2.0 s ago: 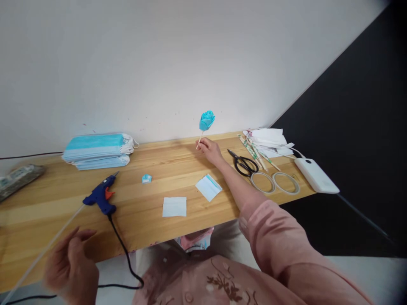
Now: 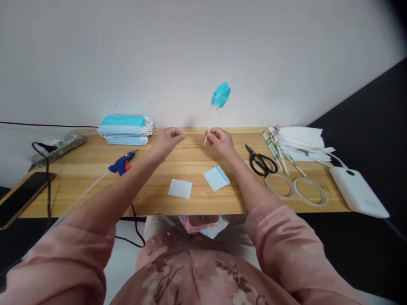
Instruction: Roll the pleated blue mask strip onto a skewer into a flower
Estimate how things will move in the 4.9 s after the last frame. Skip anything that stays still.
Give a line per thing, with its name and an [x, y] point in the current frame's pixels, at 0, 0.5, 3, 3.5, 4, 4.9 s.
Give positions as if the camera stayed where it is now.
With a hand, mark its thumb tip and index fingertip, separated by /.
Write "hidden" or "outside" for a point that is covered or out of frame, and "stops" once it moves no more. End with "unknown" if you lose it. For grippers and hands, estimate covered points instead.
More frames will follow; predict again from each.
blue mask flower on a skewer: [221, 96] [202, 123] [217, 83] [193, 96] [202, 119] [195, 130]
right hand: [207, 132]/[206, 136] [224, 128]/[223, 129] [208, 129]/[206, 133] [196, 142]/[197, 143] [197, 138]/[200, 139] [218, 130]/[216, 133]

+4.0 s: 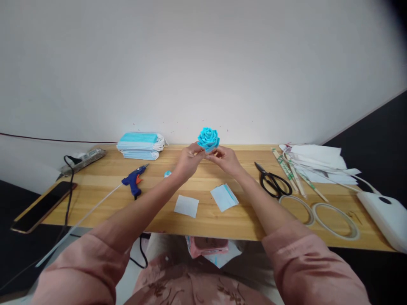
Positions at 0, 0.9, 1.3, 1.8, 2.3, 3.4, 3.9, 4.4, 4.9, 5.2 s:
blue mask flower on a skewer: [209, 139] [203, 147] [202, 151] stops
blue hot glue gun: [134, 180] [134, 180] [134, 180] [134, 180] [134, 180] [134, 180] [138, 175] [116, 180] [107, 174] [107, 174]
left hand: [213, 149]/[210, 155] [126, 189]/[130, 185] [117, 194]/[119, 191] [127, 195]/[125, 182] [126, 193]/[129, 187] [120, 213]/[126, 199] [140, 186]/[132, 172] [110, 192]/[100, 180] [80, 187]/[68, 178] [36, 219]/[13, 207]
right hand: [204, 156]/[207, 157] [226, 148]/[224, 150] [223, 149]/[223, 150] [223, 148]/[223, 147] [213, 165]/[211, 163] [178, 268]/[172, 281] [230, 265]/[230, 266] [224, 262]/[223, 262] [226, 262]/[223, 259] [225, 262]/[222, 259]

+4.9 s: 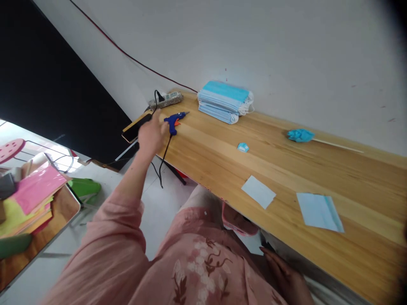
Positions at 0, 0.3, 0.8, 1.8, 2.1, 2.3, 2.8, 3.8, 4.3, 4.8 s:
black smartphone: [135, 130] [140, 127] [140, 126] [150, 128] [150, 128] [150, 128] [150, 128] hidden hidden hidden
left hand: [164, 123]/[157, 112] [134, 135]/[123, 121] [135, 139]/[122, 121] [168, 122]/[170, 108] [181, 121]/[183, 103] [189, 122]/[189, 98] [239, 179]/[257, 167] [271, 211]/[304, 220] [289, 230]/[299, 231] [389, 236]/[380, 232]
right hand: [265, 257]/[258, 250] [262, 255]/[255, 248] [260, 254]/[253, 247] [262, 253]/[254, 248] [276, 265]/[262, 257] outside outside outside outside/[404, 304] [400, 285]/[395, 288]

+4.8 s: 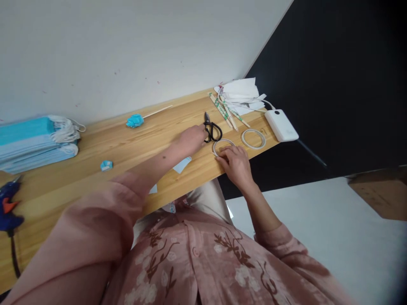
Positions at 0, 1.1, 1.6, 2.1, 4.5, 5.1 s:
black scissors: [211, 129] [203, 116] stops
thin white tape roll: [224, 149] [215, 147] stops
thin white tape roll: [253, 138] [238, 141] stops
bunch of wrapped wooden skewers: [225, 112] [225, 112] [227, 110] [221, 108] [240, 124] [240, 124]
white power bank with cable: [281, 125] [281, 125] [281, 125] [281, 125] [281, 125] [264, 127]
right hand: [218, 157]/[219, 159] [240, 134]/[240, 127] [242, 121]/[239, 114] [226, 114]/[232, 109] [254, 114]/[254, 108] [250, 107]/[256, 92]

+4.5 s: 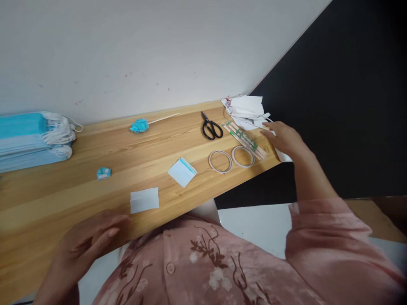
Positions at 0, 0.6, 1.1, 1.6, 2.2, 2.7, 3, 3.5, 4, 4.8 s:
blue mask flower on a skewer: [140, 126] [140, 126] [140, 126] [140, 126] [144, 129] [134, 117] [116, 136] [138, 140] stops
white power bank with cable: [283, 153] [275, 149] [275, 139] stops
left hand: [114, 224]/[123, 222] [104, 218]/[112, 217] [103, 216]/[113, 216] [92, 192]/[101, 193] [91, 169]/[97, 172] [88, 169]/[94, 172] [71, 159]/[79, 153] [113, 153]/[119, 152] [111, 157]/[118, 157] [131, 136]/[137, 141]
right hand: [260, 132]/[260, 126] [256, 124]/[262, 110] unknown

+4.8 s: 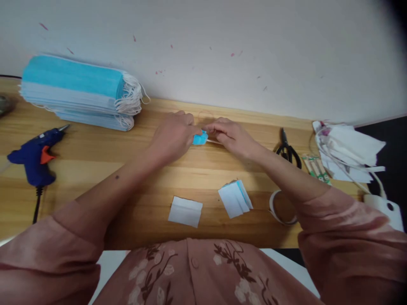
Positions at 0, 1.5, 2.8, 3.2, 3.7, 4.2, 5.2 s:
blue mask flower on a skewer: [200, 137] [198, 138] [198, 139] [196, 133] [225, 101] [228, 138] [280, 129]
left hand: [194, 132]/[195, 138] [192, 133]/[193, 141] [191, 134]/[193, 142] [176, 110]/[196, 102] [187, 150]/[192, 142] [256, 203]/[228, 156] [238, 218]/[228, 162]
right hand: [218, 135]/[202, 133] [215, 137]/[200, 144] [224, 134]/[207, 130] [222, 141]/[222, 144] [235, 148]/[234, 153] [240, 206]/[229, 193] [233, 210]/[216, 187]

